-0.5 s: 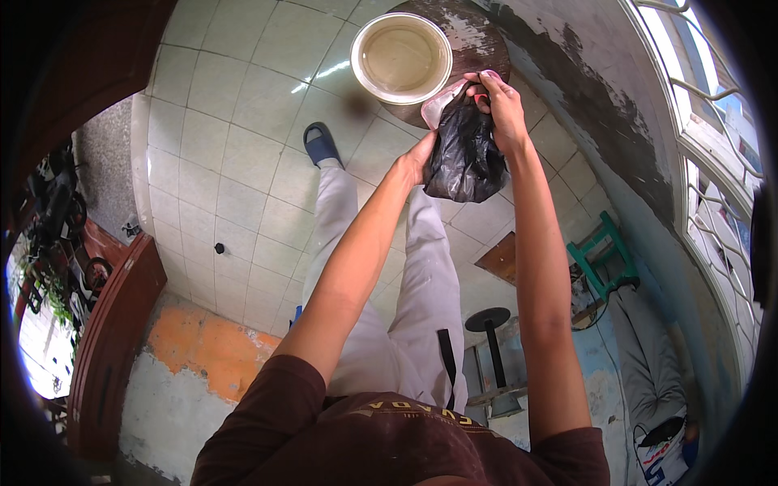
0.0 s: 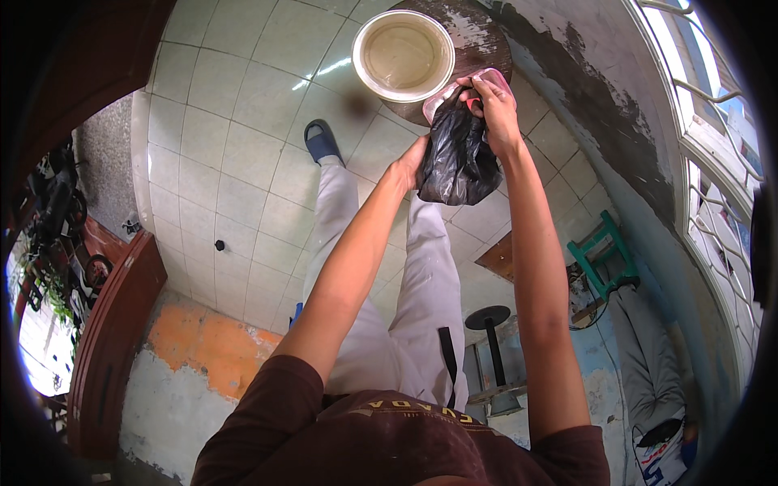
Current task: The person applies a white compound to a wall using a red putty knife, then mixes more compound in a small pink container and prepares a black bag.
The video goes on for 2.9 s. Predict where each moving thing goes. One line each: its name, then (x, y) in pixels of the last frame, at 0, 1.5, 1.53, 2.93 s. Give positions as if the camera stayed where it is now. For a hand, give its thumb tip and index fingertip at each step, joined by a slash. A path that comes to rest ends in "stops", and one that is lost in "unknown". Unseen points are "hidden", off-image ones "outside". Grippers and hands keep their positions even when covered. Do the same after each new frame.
black plastic bag: (458, 154) (482, 140) stops
left hand: (440, 132)/(461, 145) (467, 110)/(491, 129) stops
right hand: (476, 80)/(459, 83) (511, 70)/(493, 71) (511, 71)/(494, 72) (521, 85)/(503, 84)

